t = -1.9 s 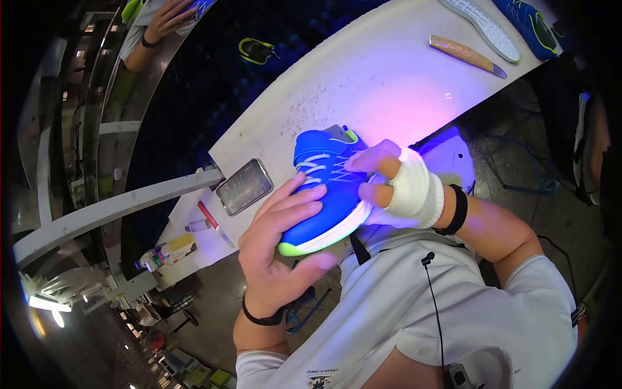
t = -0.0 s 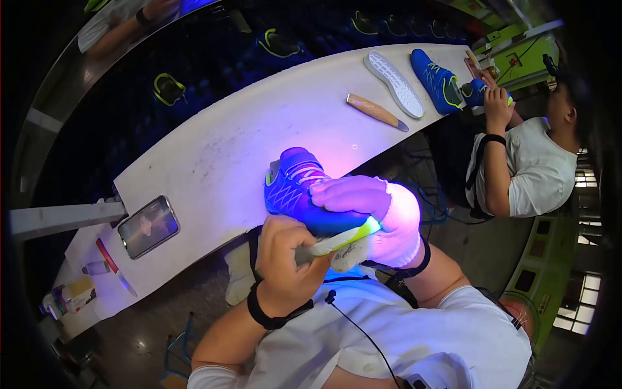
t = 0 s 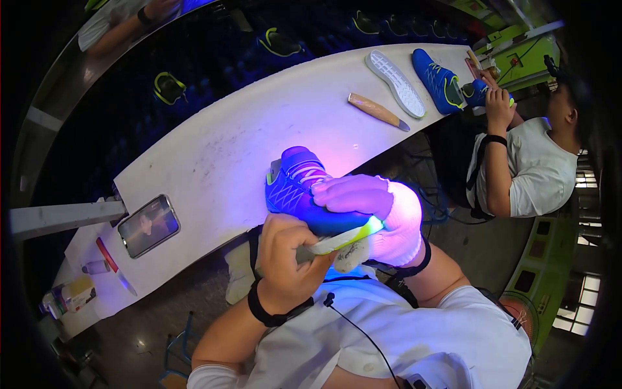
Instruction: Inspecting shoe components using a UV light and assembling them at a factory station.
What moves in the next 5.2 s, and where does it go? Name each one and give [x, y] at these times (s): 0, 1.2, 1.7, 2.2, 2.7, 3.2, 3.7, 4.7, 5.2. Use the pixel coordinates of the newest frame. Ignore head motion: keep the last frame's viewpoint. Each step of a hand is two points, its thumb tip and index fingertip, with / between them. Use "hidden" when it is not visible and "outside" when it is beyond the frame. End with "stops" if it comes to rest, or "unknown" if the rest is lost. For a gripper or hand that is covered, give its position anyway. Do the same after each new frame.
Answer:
blue sneaker with white sole: [307, 199] [308, 169] [258, 169] [267, 160] [317, 233] [199, 214] hidden hidden hidden
blue shoe upper: [170, 89] [170, 89] [170, 89] [170, 89] [170, 89] [170, 89] [170, 89] [170, 89] [96, 148]
white sole with lime trim: hidden hidden hidden hidden hidden hidden hidden outside [287, 136]
left hand: [336, 242]/[312, 237] [275, 206]/[261, 139] [270, 208]/[238, 153] [292, 182]/[242, 150] [294, 253]/[293, 181] [174, 275]/[121, 242] unknown
right hand: [330, 267]/[331, 204] [351, 146]/[334, 148] [274, 124]/[265, 113] [259, 113]/[250, 115] [348, 273]/[307, 167] [302, 167]/[308, 120] [340, 119]/[349, 112] [337, 123]/[341, 114] [311, 133]/[309, 126]

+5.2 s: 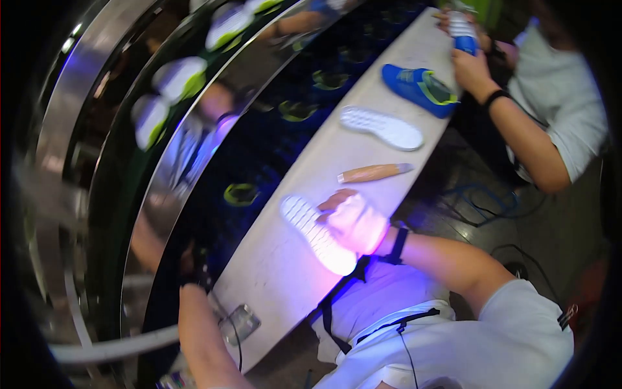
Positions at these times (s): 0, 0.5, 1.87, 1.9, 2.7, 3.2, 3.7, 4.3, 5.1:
blue shoe upper: [194, 265] [249, 245] [283, 307] [284, 305] [302, 305] [290, 305] [286, 311] [286, 313] [301, 297]
white sole with lime trim: [317, 233] [331, 228] [339, 297] [339, 296] [331, 328] [302, 333] [305, 336] [324, 330] [381, 293]
left hand: [196, 243]/[198, 245] [229, 249]/[244, 240] [312, 315]/[298, 314] [313, 317]/[300, 314] [312, 348]/[292, 313] [299, 340]/[280, 312] [293, 345]/[274, 320] [297, 351]/[278, 310] [368, 306]/[341, 307]
right hand: [328, 229]/[327, 222] [335, 219]/[335, 212] [330, 324]/[336, 298] [329, 324]/[335, 299] [325, 341]/[339, 318] [320, 323]/[316, 304] [317, 319]/[321, 298] [331, 311]/[336, 292] [354, 332]/[337, 286]

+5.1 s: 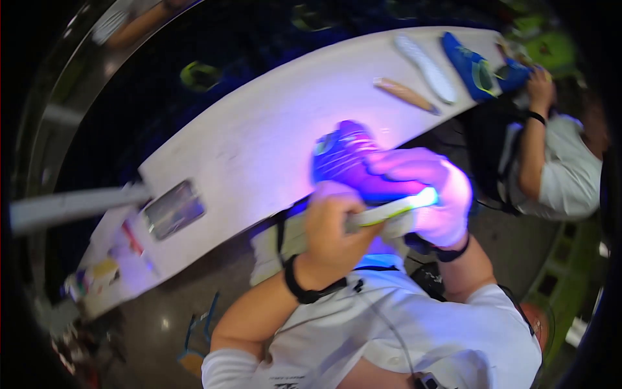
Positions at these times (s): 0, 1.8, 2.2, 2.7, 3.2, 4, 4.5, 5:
blue shoe upper: [355, 170] [264, 146] [275, 138] [369, 211] [256, 194] hidden hidden hidden
white sole with lime trim: [389, 209] [328, 113] [310, 119] [380, 205] [282, 214] hidden hidden hidden
blue shoe upper: [200, 76] [200, 76] [200, 76] [200, 76] [200, 76] [200, 76] [200, 76] [175, 84]
white sole with lime trim: hidden hidden hidden hidden hidden [112, 1] [96, 39] [341, 130]
left hand: [385, 218]/[361, 209] [288, 174]/[257, 131] [311, 157]/[257, 130] [348, 224]/[343, 190] [254, 229]/[222, 206] unknown
right hand: [384, 245]/[388, 174] [345, 51]/[317, 65] [260, 92]/[257, 96] [388, 227]/[357, 168] [298, 214]/[302, 145] [376, 103]/[384, 96] [380, 95]/[386, 90] [358, 119]/[357, 105]

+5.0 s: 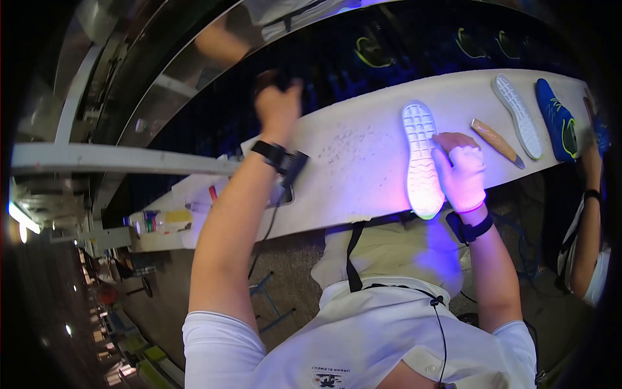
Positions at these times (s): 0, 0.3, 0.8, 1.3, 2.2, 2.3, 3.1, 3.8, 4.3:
blue shoe upper: [272, 82] [268, 101] [328, 110] [359, 164] [376, 229] [385, 224] [390, 234] [344, 227] [322, 225]
white sole with lime trim: [422, 159] [423, 162] [430, 155] [446, 148] [406, 238] [408, 237] [388, 271] [330, 264] [318, 256]
left hand: [295, 80]/[277, 72] [265, 108]/[261, 99] [307, 110]/[319, 103] [388, 168]/[368, 141] [391, 248]/[376, 234] [392, 256]/[376, 239] [376, 287]/[346, 254] [349, 287]/[337, 237] [309, 266]/[295, 219]
right hand: [438, 152]/[439, 138] [429, 149]/[432, 140] [446, 145]/[447, 137] [463, 198]/[464, 183] [417, 255]/[433, 229] [414, 255]/[430, 231] [386, 280]/[419, 263] [368, 249]/[378, 237] [350, 237]/[362, 228]

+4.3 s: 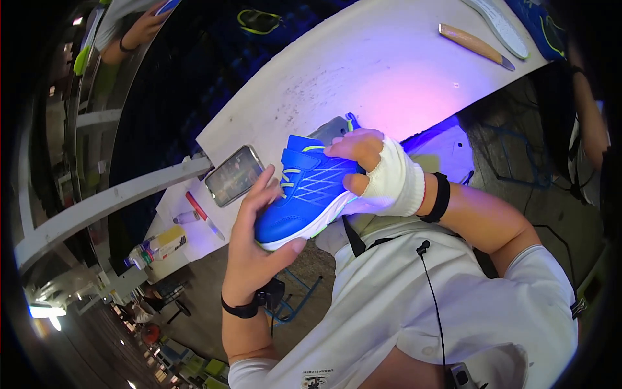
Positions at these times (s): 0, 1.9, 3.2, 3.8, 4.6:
blue shoe upper: [306, 190] [440, 121] [313, 119] [380, 114] [312, 141]
white sole with lime trim: [316, 225] [466, 154] [357, 64] [452, 64] [348, 164]
left hand: [305, 242]/[274, 193] [435, 174]/[419, 154] [338, 132]/[308, 97] [435, 139]/[378, 72] [295, 188]/[250, 150]
right hand: [345, 192]/[355, 178] [482, 172]/[485, 128] outside/[320, 23] [428, 59]/[402, 50] [383, 147]/[379, 83]

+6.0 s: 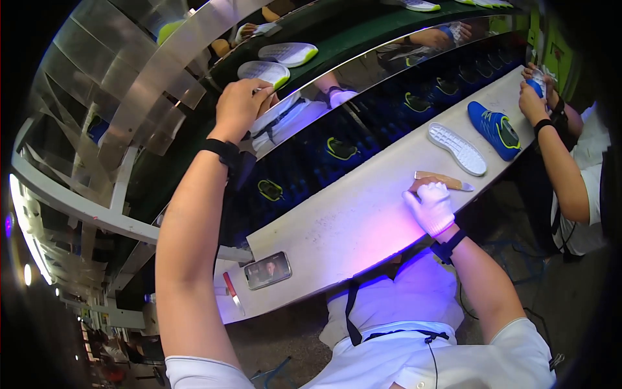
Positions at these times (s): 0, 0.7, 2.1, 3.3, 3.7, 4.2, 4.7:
blue shoe upper: [270, 190] [270, 190] [340, 228] [350, 263] [352, 262] [334, 267] [321, 274]
white sole with lime trim: [263, 74] [384, 198] [423, 209] [368, 291] [364, 294] [328, 294] [327, 298]
left hand: [268, 87]/[269, 88] [379, 235]/[384, 226] [376, 217]/[359, 214] [362, 307]/[340, 296] [349, 303]/[327, 289] [325, 300]/[316, 271] [316, 307]/[306, 284]
right hand: [407, 195]/[414, 195] [408, 200]/[406, 183] [444, 211]/[443, 198] [366, 303]/[384, 277] [362, 307]/[379, 283] [354, 290]/[358, 273] [348, 297]/[360, 271]

